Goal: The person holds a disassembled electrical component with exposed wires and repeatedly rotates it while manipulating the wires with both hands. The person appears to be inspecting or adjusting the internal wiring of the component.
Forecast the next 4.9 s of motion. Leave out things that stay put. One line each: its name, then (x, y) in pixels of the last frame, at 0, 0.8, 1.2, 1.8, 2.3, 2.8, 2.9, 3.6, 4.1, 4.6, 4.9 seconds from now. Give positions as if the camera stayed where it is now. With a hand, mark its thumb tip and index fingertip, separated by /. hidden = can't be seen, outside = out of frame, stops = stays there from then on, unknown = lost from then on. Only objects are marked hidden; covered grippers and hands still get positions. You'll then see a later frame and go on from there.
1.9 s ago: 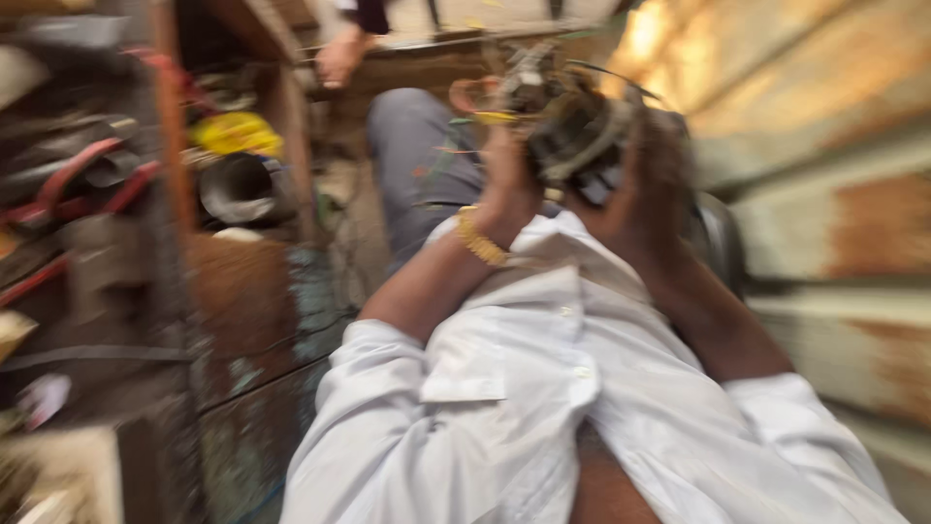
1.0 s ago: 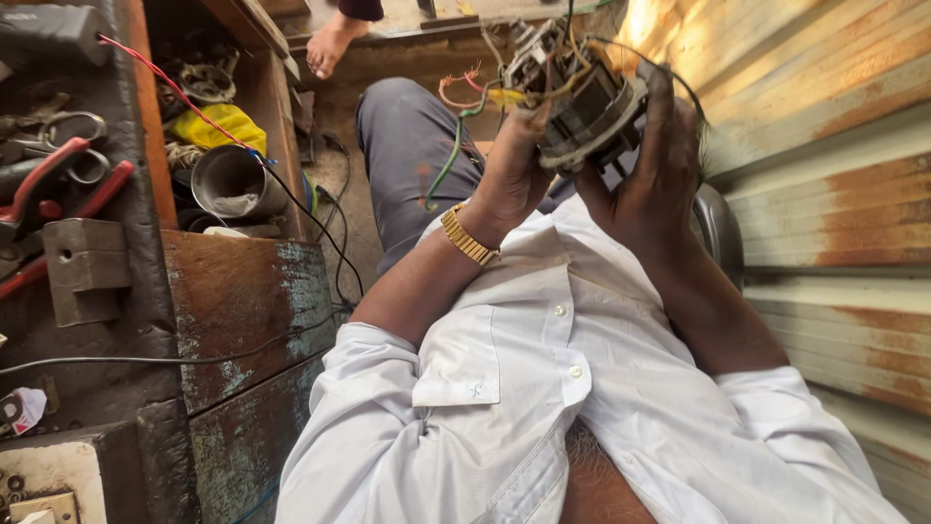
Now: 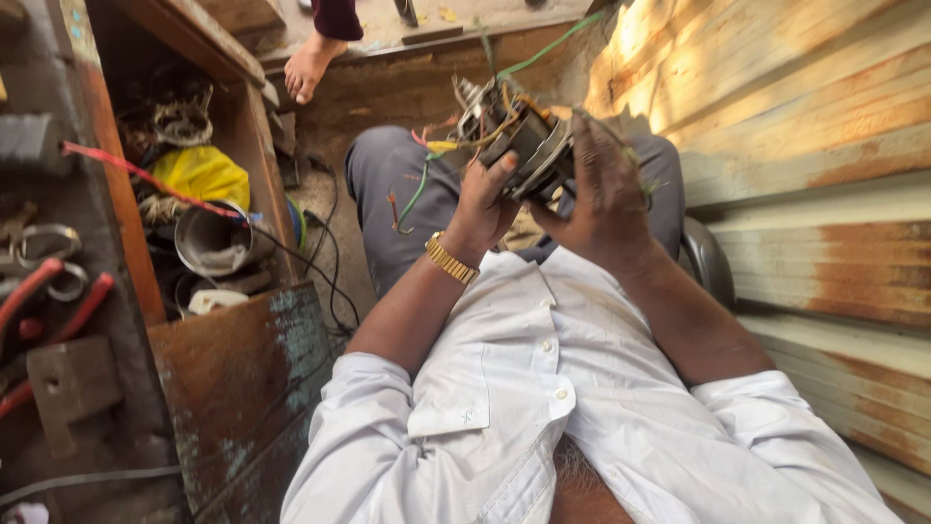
electric motor with loose coloured wires: (521, 143) (461, 118) stops
left hand: (508, 158)/(530, 129) (454, 132)/(467, 114) (451, 131)/(465, 115) (455, 128)/(475, 118) stops
right hand: (529, 203)/(584, 113) (476, 168)/(498, 85) (478, 166)/(498, 84) (475, 164)/(501, 86) (472, 169)/(495, 85) (470, 168)/(497, 85) (472, 168)/(496, 83) (476, 172)/(499, 87) (472, 162)/(495, 83) stops

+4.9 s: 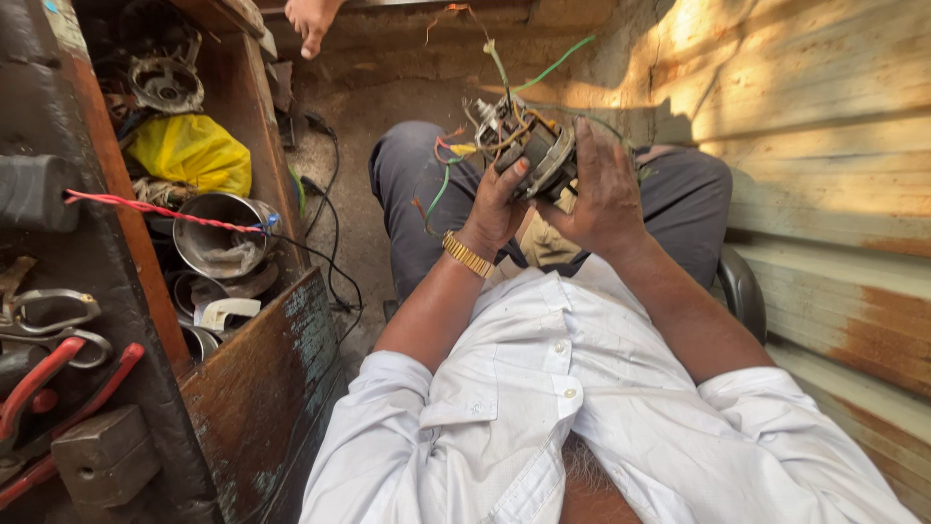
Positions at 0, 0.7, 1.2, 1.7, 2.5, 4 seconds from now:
electric motor with loose coloured wires: (528, 147) (528, 145) (534, 146) (540, 149) stops
left hand: (521, 164)/(540, 143) (519, 160)/(540, 142) (525, 162)/(543, 143) (543, 182)/(541, 146) (553, 188)/(548, 145) (553, 182)/(553, 148)
right hand: (537, 201)/(587, 122) (533, 199)/(582, 120) (537, 202)/(566, 123) (577, 163)/(587, 127) (595, 155)/(596, 149) (589, 163)/(587, 149)

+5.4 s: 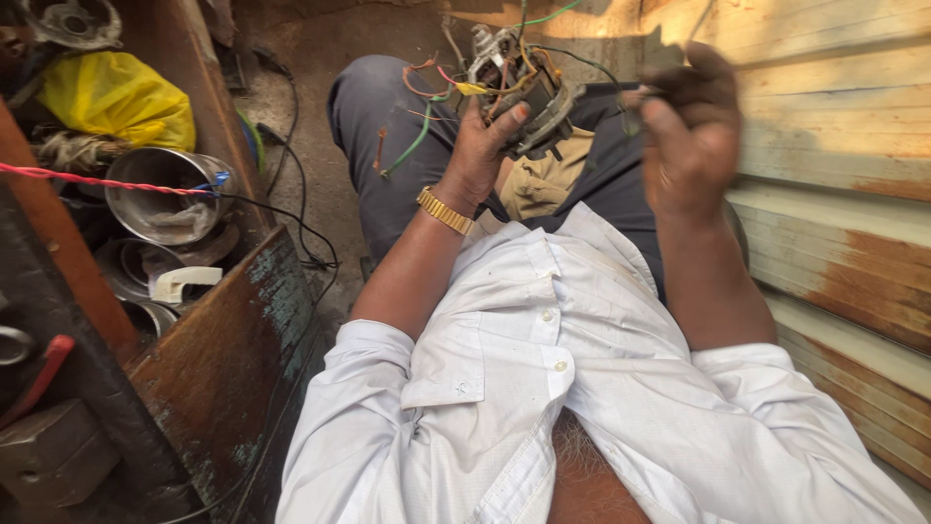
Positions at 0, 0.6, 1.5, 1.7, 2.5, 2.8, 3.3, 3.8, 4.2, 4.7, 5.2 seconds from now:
electric motor with loose coloured wires: (521, 93) (521, 90) (527, 113) (534, 117) (543, 125) (538, 123) (515, 120) (517, 120) (519, 121) (521, 120) (527, 116)
short wire piece with small dark part: hidden hidden hidden hidden (655, 70) (667, 96) (707, 100) (710, 96) (710, 85) (692, 84) (636, 119)
left hand: (520, 109)/(513, 77) (529, 122)/(538, 96) (541, 133)/(530, 94) (546, 140)/(533, 99) (547, 155)/(551, 113) (527, 156)/(554, 123) (501, 141)/(520, 116) (505, 143)/(520, 116) (511, 144)/(528, 115) (516, 136)/(532, 110) (522, 133)/(543, 104)
right hand: (652, 111)/(692, 55) (580, 129)/(559, 102) (583, 131)/(575, 116) (595, 136)/(578, 120) (632, 106)/(625, 110) (665, 112)/(674, 99) (725, 98)/(718, 79) (729, 92)/(731, 79) (720, 89)/(726, 68) (702, 81)/(705, 61) outside

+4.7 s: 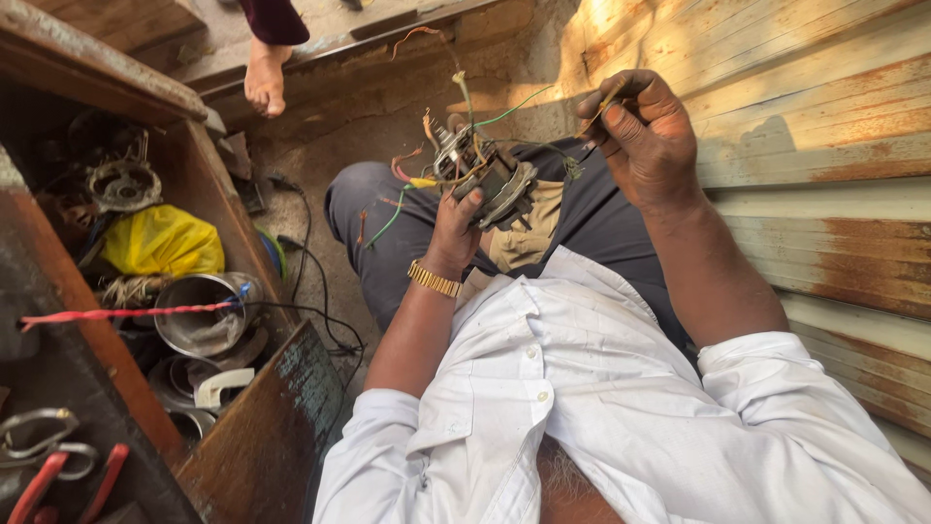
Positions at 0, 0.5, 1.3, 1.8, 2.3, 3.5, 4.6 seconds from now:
electric motor with loose coloured wires: (482, 175) (485, 170) (475, 167) (475, 167) (476, 169) (482, 164) (300, 244)
short wire piece with small dark part: (602, 111) (570, 150) (531, 198) (536, 196) (591, 154) (549, 160) (460, 181)
left hand: (478, 189)/(492, 165) (482, 185)/(500, 157) (474, 174)/(486, 157) (476, 175)/(488, 160) (474, 188)/(479, 156) (481, 172)/(484, 150) (349, 287)/(258, 251)
right hand: (610, 107)/(606, 90) (891, 130)/(913, 114) (543, 211)/(532, 193) (546, 209)/(538, 185) (577, 176)/(589, 132) (557, 168)/(557, 154) (458, 183)/(457, 174)

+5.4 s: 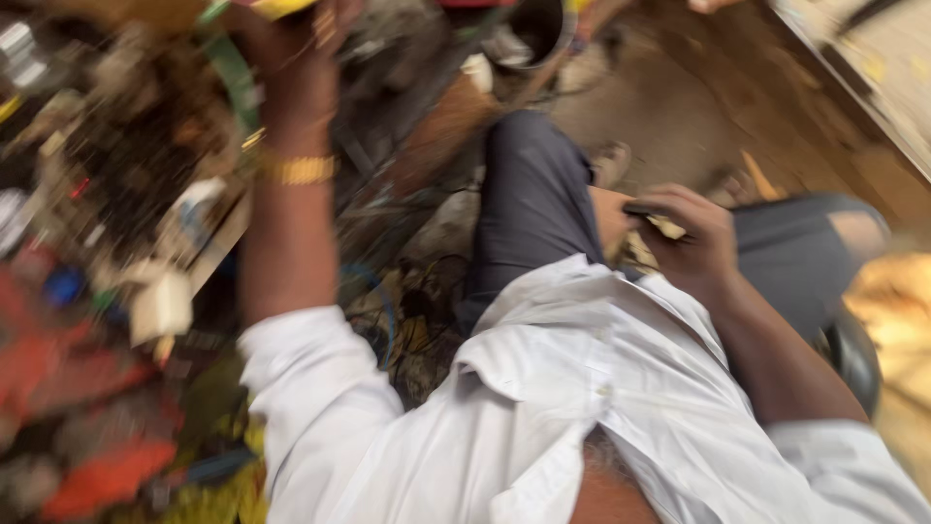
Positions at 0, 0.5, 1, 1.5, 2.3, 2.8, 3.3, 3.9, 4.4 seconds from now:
electric motor with loose coloured wires: (284, 4) (345, 17) (357, 13) (399, 28) (436, 40) outside stops
short wire piece with small dark part: (640, 213) (626, 188) (609, 159) (589, 126) (561, 113) (589, 123) (636, 209) (695, 229) (752, 249)
left hand: (306, 25)/outside (338, 34)/(309, 1) (328, 31)/outside (336, 29)/(310, 1) (387, 49)/outside (445, 150)/(343, 101) (642, 259)/(666, 187) (707, 272)/(772, 191) (728, 264)/(779, 185)
right hand: (628, 222)/(629, 205) (538, 213)/(532, 195) (553, 215)/(546, 193) (581, 166)/(595, 97) (581, 131)/(578, 106) (607, 130)/(606, 108) (647, 221)/(648, 203) (708, 246)/(706, 212) (740, 257)/(755, 235)

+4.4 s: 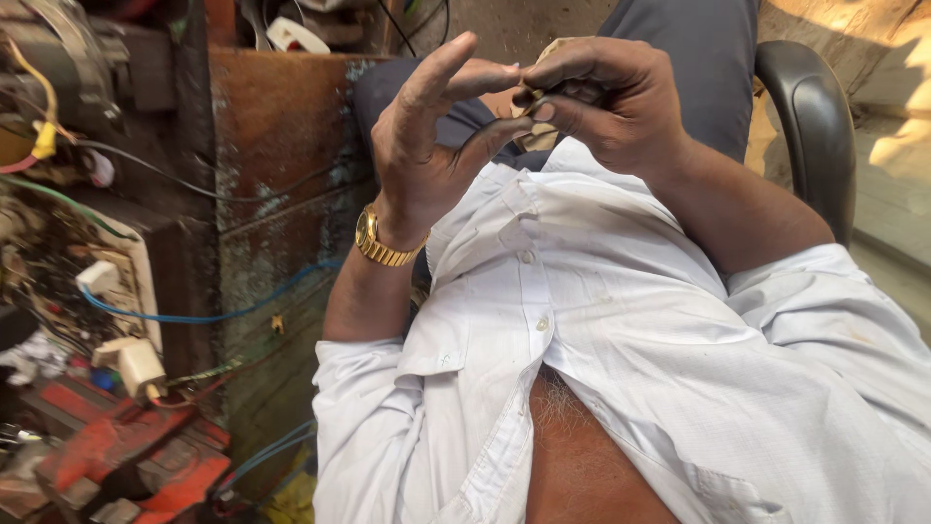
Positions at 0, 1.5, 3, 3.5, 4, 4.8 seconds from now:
short wire piece with small dark part: (529, 102) (556, 86) (559, 52) (550, 76) (543, 84) (594, 42)
left hand: (524, 126)/(465, 41) (559, 133)/(500, 35) (549, 111)/(531, 69) (540, 111)/(522, 88) (530, 99)/(519, 83) (560, 88)/(539, 33)
right hand: (542, 111)/(535, 84) (572, 97)/(569, 67) (559, 85)/(562, 65) (561, 98)/(560, 72) (552, 113)/(553, 92) (583, 72)/(598, 49)

